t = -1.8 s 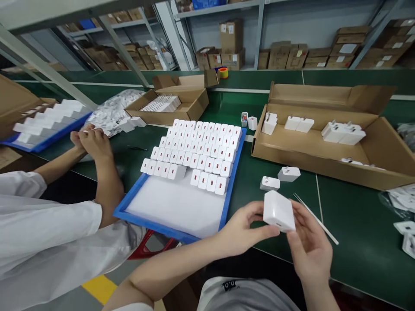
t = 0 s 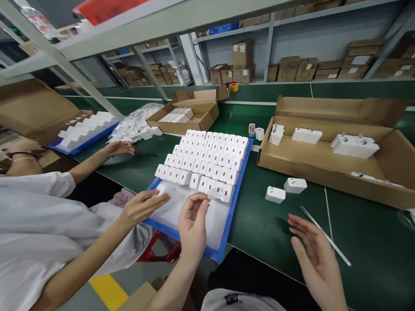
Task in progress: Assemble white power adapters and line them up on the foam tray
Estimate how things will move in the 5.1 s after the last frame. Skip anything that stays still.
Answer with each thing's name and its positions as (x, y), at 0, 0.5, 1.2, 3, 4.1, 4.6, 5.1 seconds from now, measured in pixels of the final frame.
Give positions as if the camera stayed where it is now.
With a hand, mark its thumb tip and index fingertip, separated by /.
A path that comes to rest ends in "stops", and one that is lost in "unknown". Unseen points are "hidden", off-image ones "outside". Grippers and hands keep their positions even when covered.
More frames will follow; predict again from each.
white power adapter: (275, 195) (275, 195) (275, 195) (280, 216) (274, 229) (279, 235) (281, 234)
left hand: (204, 199)/(204, 198) (206, 207)/(207, 205) (196, 184)/(206, 178) (279, 222)/(279, 197) (283, 225)/(285, 220) (279, 239)/(293, 225) (277, 218)/(293, 222)
right hand: (295, 241)/(295, 224) (300, 246)/(299, 233) (297, 249)/(293, 234) unknown

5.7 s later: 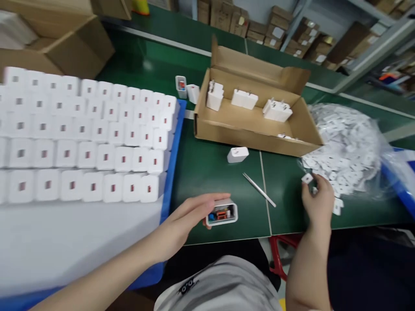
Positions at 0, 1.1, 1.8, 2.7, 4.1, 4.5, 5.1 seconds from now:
white power adapter: (221, 213) (225, 211) (225, 213) (224, 215) (220, 212) (143, 229) (148, 222)
white adapter end cap: (307, 179) (264, 189) (226, 213) (224, 219) hidden hidden hidden
left hand: (215, 200)/(228, 199) (221, 197)/(231, 201) (224, 205)/(240, 206) (221, 210)/(234, 202) (225, 236)/(220, 199) (140, 230)/(128, 247) (143, 220)/(135, 229)
right hand: (303, 183)/(309, 175) (268, 196)/(269, 184) (237, 223)/(224, 214) (232, 214)/(240, 224) (244, 226)/(259, 213) (252, 212)/(270, 191) (265, 209)/(276, 195)

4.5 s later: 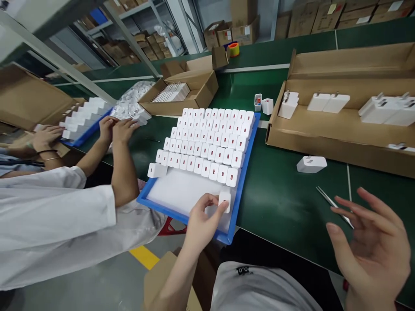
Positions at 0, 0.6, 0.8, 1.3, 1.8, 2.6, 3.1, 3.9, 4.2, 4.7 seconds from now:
white power adapter: (312, 164) (312, 164) (312, 164) (312, 164) (312, 164) (295, 226) (294, 217) (297, 215) (296, 216) (297, 221)
white adapter end cap: hidden hidden hidden hidden hidden hidden outside (344, 228) (317, 219) (296, 219)
left hand: (223, 201)/(216, 209) (226, 195)/(220, 200) (227, 195)/(222, 197) (263, 232)/(275, 226) (291, 218)/(297, 221) (297, 216)/(307, 212) (307, 218)/(306, 208) (298, 199)/(302, 203) (297, 198)/(302, 202) (295, 197)/(303, 205)
right hand: (323, 228)/(355, 210) (344, 229)/(367, 219) (343, 231)/(360, 219) outside (316, 179)/(316, 155) (334, 226)/(329, 226) outside (348, 231)/(359, 216) (311, 232)/(320, 204) (290, 232)/(299, 207)

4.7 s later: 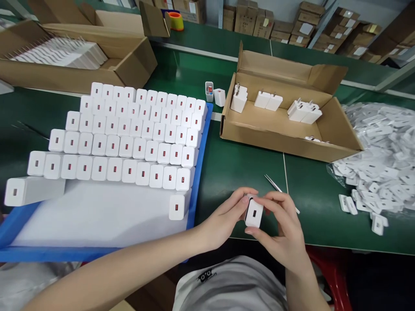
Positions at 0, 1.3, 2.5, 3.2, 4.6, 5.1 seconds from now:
white power adapter: (254, 212) (261, 203) (255, 209) (262, 220) (162, 203) (161, 204)
white adapter end cap: (254, 213) (264, 213) (256, 214) (268, 229) hidden hidden
left hand: (252, 193)/(258, 197) (262, 214)/(258, 193) (253, 206)/(259, 199) (264, 227)/(267, 210) (160, 204)/(154, 205) unknown
right hand: (249, 227)/(256, 202) (273, 211)/(274, 201) (262, 216)/(262, 202) (275, 226)/(278, 216) (279, 141)/(274, 133) (227, 107)/(231, 99)

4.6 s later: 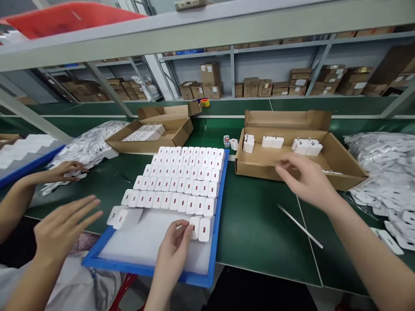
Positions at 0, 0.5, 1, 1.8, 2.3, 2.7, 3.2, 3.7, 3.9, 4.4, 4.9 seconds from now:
white power adapter: (248, 146) (247, 146) (250, 145) (272, 228) (268, 236) stops
right hand: (275, 172)/(272, 167) (239, 151)/(242, 145) (251, 143)/(251, 141) (276, 225)/(274, 222) (278, 243)/(271, 233) (277, 245)/(272, 243) (277, 249)/(273, 246) (278, 250)/(273, 245) (279, 250)/(273, 245) (277, 249)/(270, 244) (271, 265)/(274, 221)

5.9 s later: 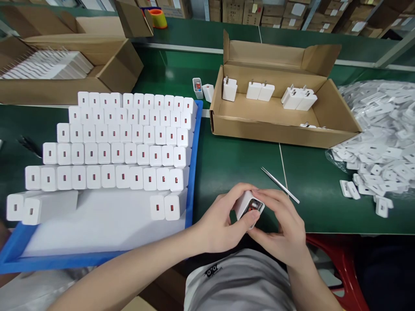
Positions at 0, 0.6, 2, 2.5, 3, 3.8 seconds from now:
white adapter end cap: hidden hidden (260, 210) (246, 214) (250, 214) (253, 208)
left hand: (259, 211)/(259, 195) (263, 213)/(258, 197) (244, 186)/(262, 201) unknown
right hand: (250, 217)/(254, 195) (245, 217)/(257, 200) (270, 223)/(257, 217) (261, 224)/(245, 219) (260, 210)/(254, 196) (261, 206)/(256, 199)

